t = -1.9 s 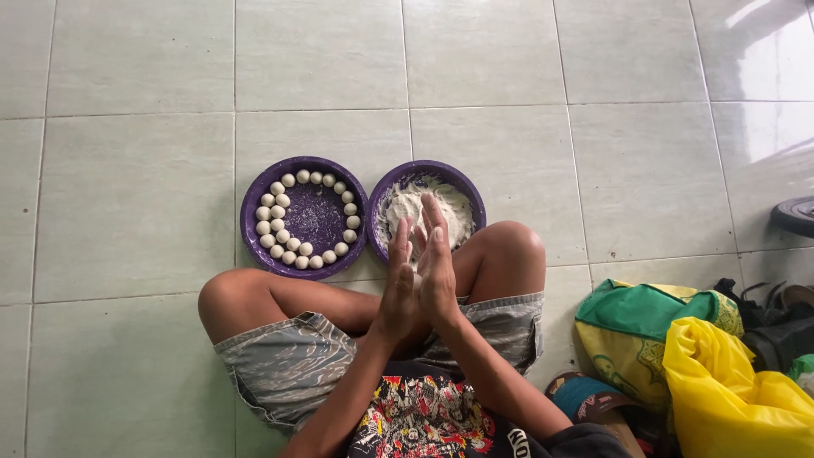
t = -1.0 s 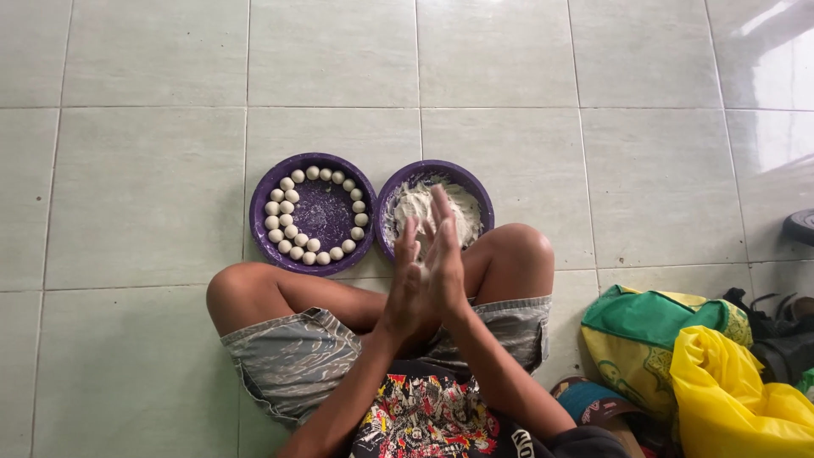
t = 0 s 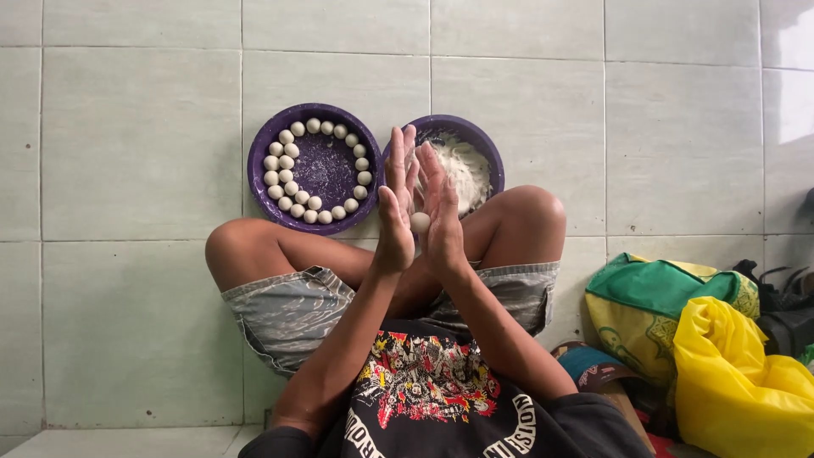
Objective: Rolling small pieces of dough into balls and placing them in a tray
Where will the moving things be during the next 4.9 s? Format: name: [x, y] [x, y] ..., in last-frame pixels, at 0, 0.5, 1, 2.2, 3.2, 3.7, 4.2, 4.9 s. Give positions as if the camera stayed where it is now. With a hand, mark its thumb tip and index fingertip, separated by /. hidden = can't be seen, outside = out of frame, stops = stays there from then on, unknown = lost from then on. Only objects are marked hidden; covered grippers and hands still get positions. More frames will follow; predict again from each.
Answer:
left hand: [380, 187]/[396, 127] [406, 210]/[410, 159] [431, 236]/[416, 181] [402, 228]/[408, 176] [394, 235]/[402, 179] [395, 231]/[400, 173] [374, 218]/[375, 161] [404, 229]/[407, 174]
right hand: [452, 180]/[432, 147] [463, 172]/[446, 135] [463, 180]/[447, 140] [446, 194]/[430, 149] [440, 182]/[424, 150] [423, 196]/[413, 165] [410, 207]/[400, 181] [397, 211]/[388, 186]

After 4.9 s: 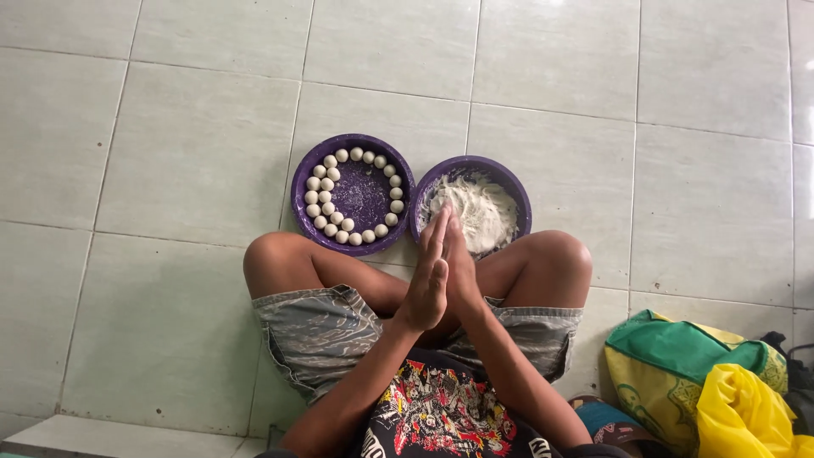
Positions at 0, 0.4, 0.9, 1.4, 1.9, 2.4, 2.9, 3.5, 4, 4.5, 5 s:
small white dough ball: hidden hidden hidden [402, 265] [375, 217] [361, 223] stops
left hand: [438, 260]/[444, 210] [445, 257]/[447, 208] [420, 233]/[421, 188] [363, 203]/[362, 170] [322, 194]/[329, 177] [333, 194]/[343, 183] [369, 206]/[373, 192] [442, 272]/[432, 251] [439, 268]/[429, 243] [442, 273]/[427, 252] [438, 275]/[426, 253]
right hand: [429, 242]/[422, 218] [449, 239]/[442, 210] [432, 239]/[424, 215] [404, 251]/[394, 242] [368, 227]/[366, 209] [358, 230]/[355, 216] [409, 212]/[404, 204] [455, 231]/[455, 228] [438, 215]/[469, 214] [453, 235]/[455, 224] [456, 244]/[455, 241]

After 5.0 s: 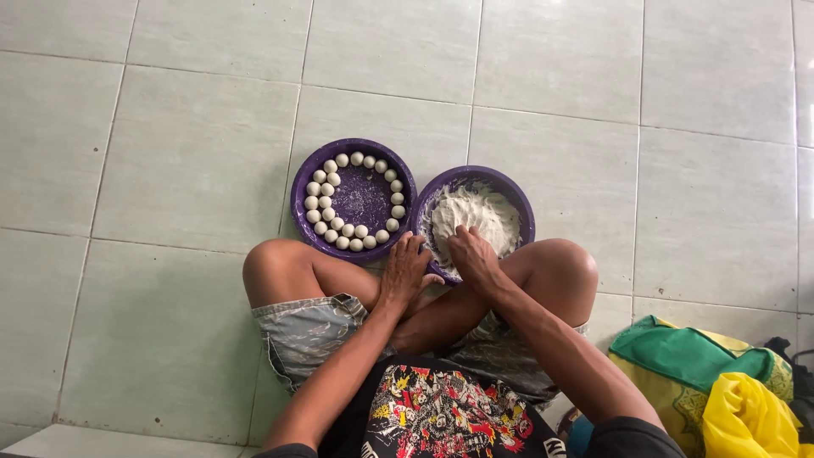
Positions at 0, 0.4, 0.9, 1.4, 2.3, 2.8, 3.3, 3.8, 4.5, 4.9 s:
right hand: [457, 251]/[455, 248] [456, 249]/[455, 244] [445, 237]/[465, 228] [454, 251]/[457, 239] [447, 240]/[461, 230] [444, 236]/[462, 231] [447, 236]/[458, 232] [457, 242]/[458, 238] [456, 239]/[460, 235] [452, 232]/[450, 232]

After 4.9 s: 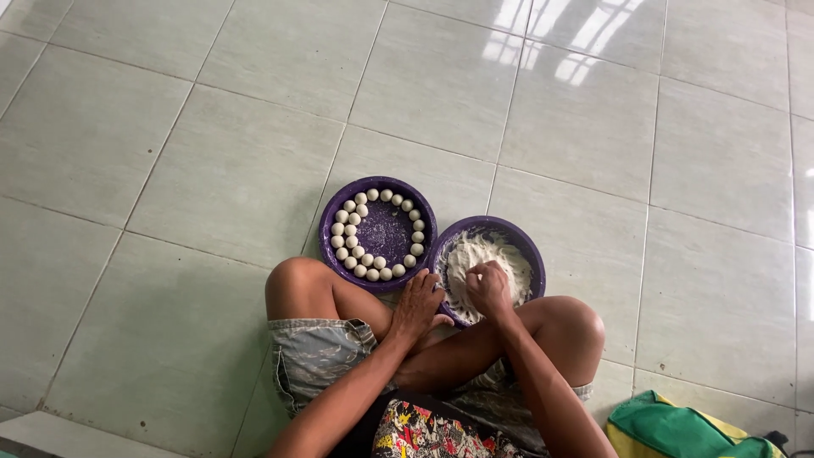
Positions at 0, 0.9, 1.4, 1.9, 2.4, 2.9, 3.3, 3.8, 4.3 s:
small white dough ball: [478, 276] [444, 285] [441, 283] [439, 280] [436, 277] hidden hidden hidden hidden
left hand: [448, 321]/[438, 297] [456, 298]/[450, 265] [437, 288]/[442, 276] [443, 289]/[447, 268] [430, 271]/[440, 280] [429, 273]/[438, 274] [428, 277]/[437, 267] [425, 271]/[436, 268] [415, 262]/[431, 264]
right hand: [467, 275]/[465, 275] [449, 267]/[442, 266] [473, 288]/[475, 284] [470, 288]/[471, 288] [442, 286]/[438, 278] [445, 287]/[447, 272] [473, 289]/[473, 289] [436, 290]/[434, 285] [420, 293]/[424, 277]

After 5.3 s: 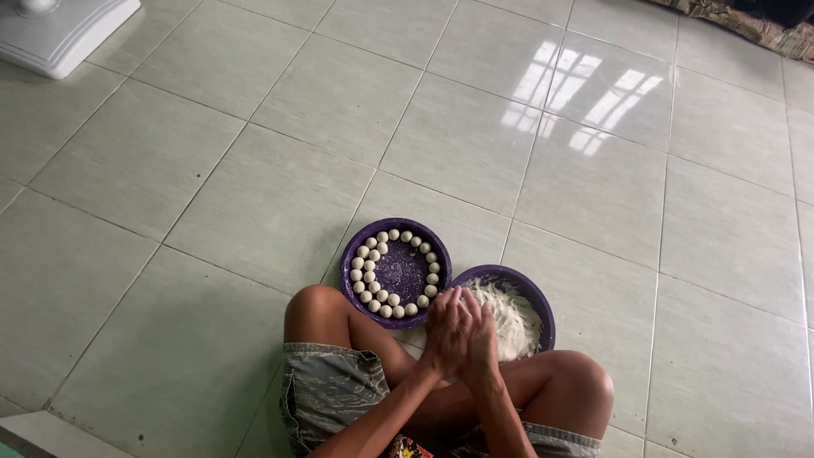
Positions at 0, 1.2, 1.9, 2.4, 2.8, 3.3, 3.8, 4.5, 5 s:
left hand: [466, 314]/[460, 285] [443, 297]/[440, 270] [450, 288]/[450, 257] [453, 300]/[451, 269] [452, 299]/[449, 268] [455, 315]/[453, 285] [461, 305]/[458, 278] [462, 315]/[464, 282] [456, 305]/[461, 271]
right hand: [469, 305]/[453, 294] [460, 297]/[440, 281] [460, 310]/[440, 289] [462, 307]/[441, 287] [465, 306]/[442, 286] [476, 294]/[452, 274] [450, 310]/[456, 288] [461, 312]/[446, 290] [454, 314]/[435, 295]

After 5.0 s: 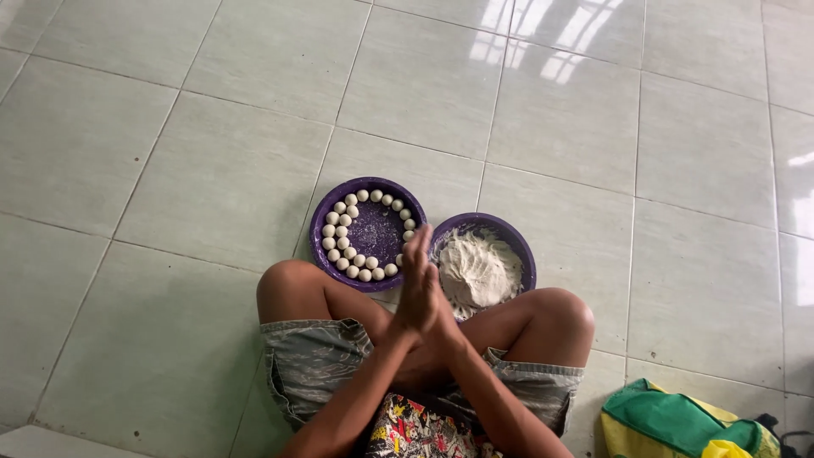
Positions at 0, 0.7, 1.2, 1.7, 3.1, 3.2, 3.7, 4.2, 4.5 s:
left hand: [429, 265]/[431, 228] [440, 279]/[438, 242] [426, 257]/[427, 242] [422, 252]/[419, 238] [418, 260]/[432, 244] [418, 260]/[432, 244] [426, 255]/[438, 241] [426, 254]/[436, 249] [424, 258]/[434, 248]
right hand: [431, 273]/[410, 256] [459, 256]/[431, 242] [458, 249]/[453, 248] [456, 260]/[451, 263] [458, 263]/[464, 273] [457, 262]/[460, 276] [459, 271]/[466, 248] [466, 251]/[465, 285] [466, 254]/[460, 272]

